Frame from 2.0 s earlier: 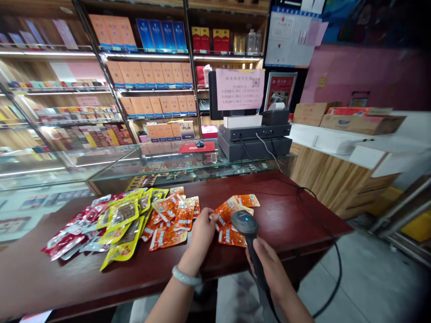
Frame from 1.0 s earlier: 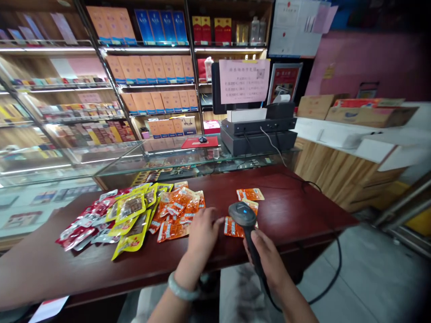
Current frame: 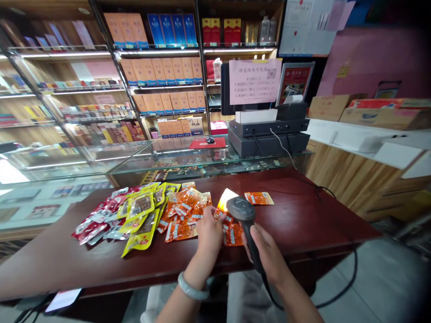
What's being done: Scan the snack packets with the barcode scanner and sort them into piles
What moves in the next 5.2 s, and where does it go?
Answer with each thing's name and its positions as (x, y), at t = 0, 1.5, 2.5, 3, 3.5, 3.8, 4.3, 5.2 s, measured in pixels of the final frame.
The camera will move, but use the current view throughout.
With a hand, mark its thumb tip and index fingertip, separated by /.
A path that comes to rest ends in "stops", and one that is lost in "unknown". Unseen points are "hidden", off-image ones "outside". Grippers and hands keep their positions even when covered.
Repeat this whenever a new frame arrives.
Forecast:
handheld barcode scanner: (244, 218) (243, 229) (245, 227) (280, 225) (240, 224) (211, 234) (219, 234) (235, 237)
orange snack packet: (225, 203) (187, 234) hidden hidden hidden hidden hidden hidden
orange snack packet: (234, 234) (223, 216) (182, 238) (182, 238) (182, 238) hidden hidden hidden
orange snack packet: (259, 198) (259, 198) (259, 198) (261, 197) (220, 214) (196, 222) (187, 238) (193, 239)
left hand: (220, 215)/(216, 211) (222, 225)/(215, 219) (224, 224)/(219, 206) (256, 200)/(253, 189) (218, 221)/(216, 217) (196, 230)/(194, 224) (181, 230)/(172, 219) (192, 250)/(185, 244)
right hand: (252, 225)/(247, 240) (252, 235)/(247, 249) (253, 233)/(246, 238) (289, 232)/(280, 237) (249, 232)/(244, 245) (218, 240)/(219, 257) (225, 242)/(226, 257) (244, 247)/(239, 255)

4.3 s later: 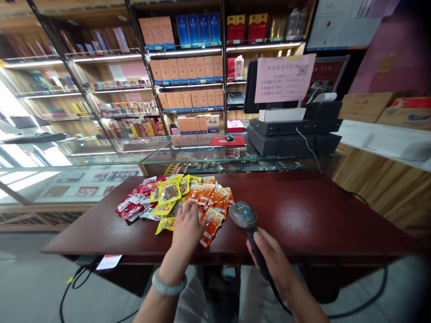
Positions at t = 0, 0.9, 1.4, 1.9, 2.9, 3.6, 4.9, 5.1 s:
handheld barcode scanner: (246, 223) (259, 229) (284, 207) (286, 204) (259, 203) (263, 203) (270, 204) (269, 203)
orange snack packet: (211, 225) (218, 226) (265, 199) (282, 185) (284, 189) stops
orange snack packet: hidden hidden hidden hidden (229, 185) hidden (282, 205) (282, 205)
left hand: (206, 217)/(197, 207) (215, 236)/(209, 231) (261, 207)/(256, 207) (274, 194)/(267, 187) (229, 188)/(223, 183) unknown
right hand: (253, 231)/(252, 245) (269, 238)/(262, 246) (293, 212)/(286, 226) (296, 209)/(290, 222) (268, 205)/(257, 210) (271, 208)/(261, 210) (278, 210)/(266, 208) (276, 209)/(265, 207)

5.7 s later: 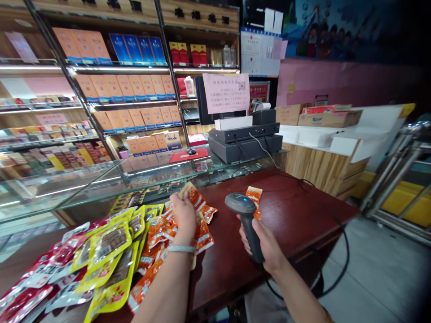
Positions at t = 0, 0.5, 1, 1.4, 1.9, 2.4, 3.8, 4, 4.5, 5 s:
orange snack packet: (193, 196) (207, 192) (226, 203) (252, 218) stops
orange snack packet: (207, 213) (207, 213) (208, 212) (208, 211) (208, 210) (216, 208) (239, 186) stops
orange snack packet: (204, 238) (204, 238) (204, 238) (204, 238) (204, 238) (204, 238) (204, 238) (211, 237) (214, 213) (218, 209)
left hand: (185, 194)/(183, 193) (213, 201)/(208, 195) unknown
right hand: (252, 218)/(241, 219) (252, 219)/(240, 220) (255, 218)/(243, 218) (253, 217)/(244, 224) (252, 218)/(243, 226) (252, 218)/(241, 222) (254, 216)/(247, 226) (254, 216)/(246, 225) (254, 217)/(246, 224) (252, 218)/(242, 221)

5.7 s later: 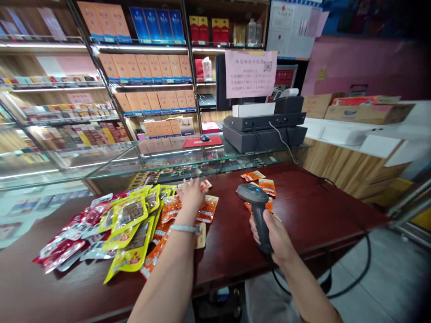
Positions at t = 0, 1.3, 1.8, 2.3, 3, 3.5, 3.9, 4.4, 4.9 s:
handheld barcode scanner: (255, 204) (250, 206) (251, 206) (252, 205) (252, 206) (252, 205) (250, 206) (248, 207) (246, 207)
orange snack packet: (203, 187) (216, 176) (229, 176) (254, 177) stops
orange snack packet: (207, 209) (207, 209) (207, 209) (220, 220) (224, 196) (254, 184) stops
orange snack packet: hidden hidden hidden hidden hidden (199, 202) (199, 202) (206, 202) (205, 182)
left hand: (208, 189)/(201, 179) (212, 180)/(211, 181) (232, 188)/(229, 181) (218, 222)/(216, 209) (227, 197)/(220, 190) (198, 191)/(186, 179) (200, 198)/(191, 181) (206, 200)/(193, 193) (199, 184)/(196, 179)
right hand: (265, 209)/(257, 220) (260, 211)/(249, 217) (260, 211)/(248, 212) (262, 210)/(248, 210) (261, 210)/(249, 213) (261, 211)/(248, 212) (260, 211)/(246, 212) (258, 213)/(247, 218) (258, 211)/(250, 224)

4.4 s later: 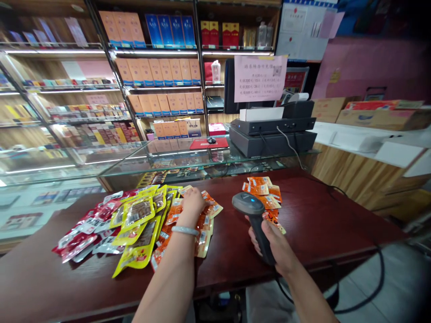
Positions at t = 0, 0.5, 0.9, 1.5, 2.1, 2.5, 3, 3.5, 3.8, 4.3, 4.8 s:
handheld barcode scanner: (252, 214) (251, 213) (253, 210) (269, 210) (285, 197) (283, 201) (252, 222) (262, 208) (277, 202) (268, 218) (234, 251)
orange snack packet: (211, 205) (210, 186) (228, 179) (269, 175) (284, 170) (301, 174) (301, 174) (301, 174) hidden hidden hidden
orange snack packet: hidden hidden hidden (205, 203) (205, 203) (205, 203) (203, 205) (233, 193) (249, 196) (268, 191) (268, 191)
orange snack packet: hidden hidden hidden hidden (185, 254) (185, 254) (185, 254) (185, 254) (185, 254) (185, 254) (178, 261)
left hand: (210, 202)/(198, 195) (204, 186)/(201, 182) (218, 185)/(213, 184) (241, 188)/(236, 183) (267, 197)/(258, 185) (264, 194)/(263, 186) (203, 214)/(193, 204) (229, 197)/(223, 191) (247, 194)/(240, 191) (237, 214)/(232, 198) (185, 257)/(174, 251)
right hand: (262, 220)/(250, 224) (262, 218)/(254, 230) (263, 212)/(254, 222) (278, 214)/(271, 228) (295, 198)/(280, 205) (292, 202)/(281, 212) (261, 224)/(258, 242) (272, 213)/(265, 227) (285, 205)/(276, 215) (278, 222)/(268, 229) (248, 261)/(242, 274)

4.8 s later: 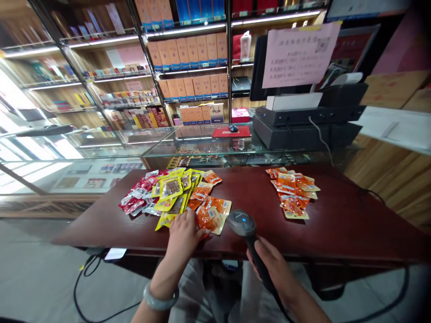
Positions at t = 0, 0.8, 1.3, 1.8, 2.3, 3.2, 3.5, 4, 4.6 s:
handheld barcode scanner: (244, 231) (302, 217) (283, 224) (264, 230) (261, 234) (289, 230) (299, 229) (270, 229) (272, 219)
orange snack packet: (201, 229) (278, 196) (292, 184) (292, 184) (292, 184) (292, 184) hidden hidden hidden
orange snack packet: (213, 220) (213, 220) (213, 220) (217, 221) (220, 232) (263, 200) (271, 186) stops
orange snack packet: (218, 206) (218, 206) (218, 206) (218, 206) (218, 206) (218, 206) (218, 206) (220, 203) (249, 208)
left hand: (205, 227)/(196, 221) (279, 200)/(271, 196) (231, 230)/(227, 210) (217, 226)/(218, 212) (216, 230)/(204, 211) (257, 194)/(252, 196) (276, 198)/(271, 189) (220, 204)/(208, 202) (244, 213)/(237, 209)
right hand: (256, 240)/(250, 249) (313, 227)/(300, 232) (294, 234)/(285, 238) (273, 240)/(265, 248) (271, 244)/(263, 247) (301, 240)/(290, 242) (309, 238)/(298, 242) (282, 239)/(272, 239) (284, 227)/(273, 232)

